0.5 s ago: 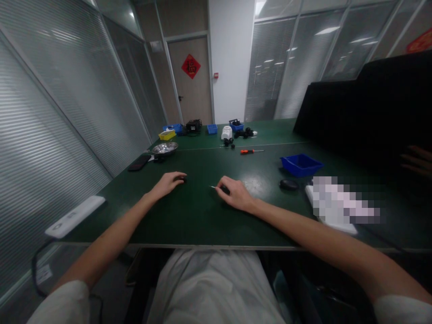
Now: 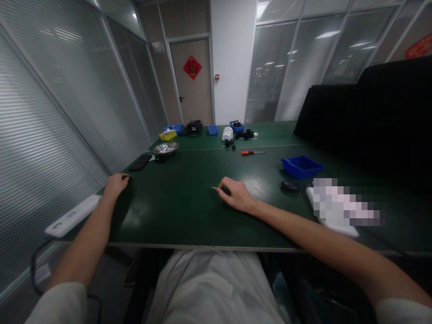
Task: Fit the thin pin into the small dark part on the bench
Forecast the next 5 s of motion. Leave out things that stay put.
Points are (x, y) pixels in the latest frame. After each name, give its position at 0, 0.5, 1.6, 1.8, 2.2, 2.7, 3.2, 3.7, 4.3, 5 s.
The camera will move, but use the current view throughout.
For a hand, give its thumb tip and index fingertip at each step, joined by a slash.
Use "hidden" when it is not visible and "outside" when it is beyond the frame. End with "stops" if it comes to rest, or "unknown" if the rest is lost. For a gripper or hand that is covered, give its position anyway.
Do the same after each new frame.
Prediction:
small dark part: hidden hidden (125, 181) (168, 175) (211, 194) stops
left hand: (128, 179)/(128, 178) (124, 179)/(123, 178) (127, 179)/(125, 180) (167, 176)/(169, 176) (211, 194)/(210, 194) (210, 195)/(212, 193) (210, 196)/(212, 194) (211, 196)/(212, 193) (214, 198)/(215, 196) (212, 192)/(214, 194)

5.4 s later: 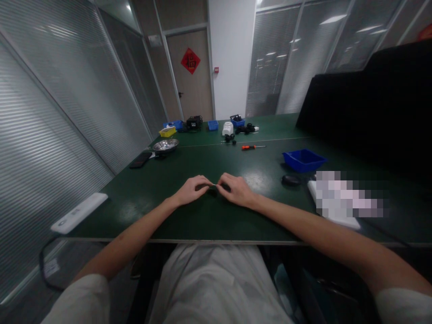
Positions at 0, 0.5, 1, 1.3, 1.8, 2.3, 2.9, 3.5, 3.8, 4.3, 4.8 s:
small dark part: (211, 187) (209, 192) (175, 175) (133, 177) (125, 176) hidden hidden hidden hidden hidden hidden
small dark part: hidden hidden hidden hidden hidden hidden (127, 179) (213, 190) stops
left hand: (210, 189)/(214, 188) (207, 194)/(211, 191) (173, 178)/(177, 175) (132, 178)/(133, 176) (125, 179)/(124, 176) (125, 178)/(125, 177) (126, 177)/(124, 178) (214, 193)/(212, 193) (212, 194)/(212, 189) (212, 192)/(214, 189) (213, 194)/(215, 191)

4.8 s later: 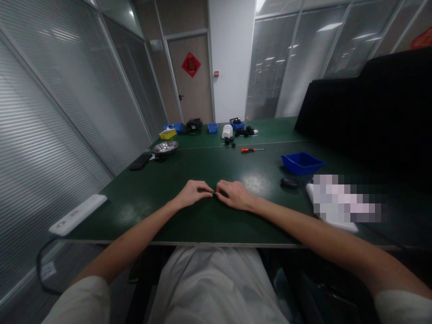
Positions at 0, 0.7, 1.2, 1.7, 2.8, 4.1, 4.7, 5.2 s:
small dark part: (213, 193) (212, 192) (212, 195) (211, 189) (123, 180) hidden hidden hidden
small dark part: hidden hidden hidden hidden hidden hidden (124, 182) (162, 187)
left hand: (212, 196)/(215, 194) (211, 189)/(214, 190) (210, 186)/(214, 187) (211, 191)/(212, 189) (122, 181)/(123, 177) (122, 182)/(122, 180) (122, 181)/(120, 181) unknown

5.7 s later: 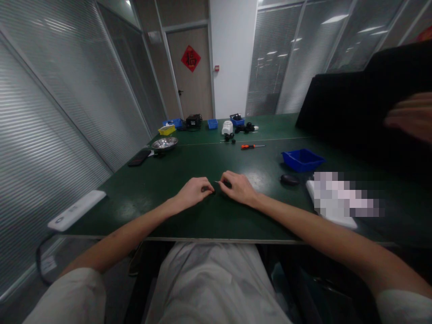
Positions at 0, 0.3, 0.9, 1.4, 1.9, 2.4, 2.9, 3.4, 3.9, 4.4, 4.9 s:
small dark part: (211, 191) (211, 191) (211, 191) (210, 188) (211, 190) (212, 190) (212, 189) (211, 189) (210, 187) (210, 190) (155, 171)
left hand: (212, 193)/(214, 193) (204, 177)/(198, 187) (206, 179)/(203, 190) (209, 190)/(211, 188) (210, 191)/(212, 188) (210, 190)/(213, 188) (212, 192)/(215, 191) (211, 187)/(213, 188) (209, 185)/(213, 187) (209, 192)/(212, 189) (156, 174)/(158, 171)
right hand: (220, 184)/(222, 184) (221, 184)/(223, 184) (220, 187)/(221, 186) (221, 190)/(222, 189) (220, 191)/(221, 190) (218, 191)/(219, 189) (216, 191)/(217, 189) (216, 192)/(218, 190) (217, 189)/(218, 188) stops

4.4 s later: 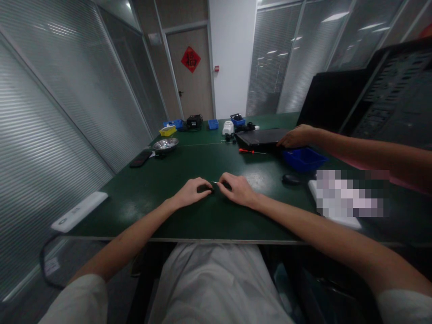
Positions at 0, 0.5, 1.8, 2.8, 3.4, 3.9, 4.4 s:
small dark part: (211, 190) (156, 172) (123, 179) hidden hidden hidden hidden
left hand: (210, 192)/(214, 189) (158, 174)/(159, 171) (124, 178)/(121, 176) (122, 178)/(119, 178) (122, 178)/(120, 179) (122, 178)/(120, 179) (133, 176)/(131, 177)

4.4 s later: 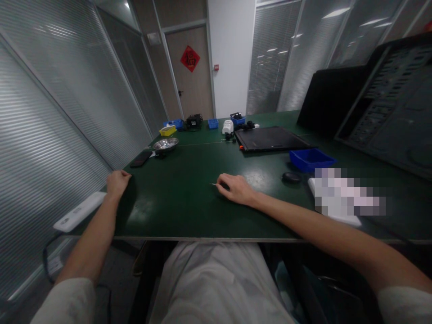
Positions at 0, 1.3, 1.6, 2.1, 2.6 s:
small dark part: (130, 176) (212, 189) (211, 191) stops
left hand: (133, 176)/(131, 177) (209, 191)/(212, 189) (211, 192)/(213, 191) (209, 185)/(211, 185) (206, 188)/(211, 187)

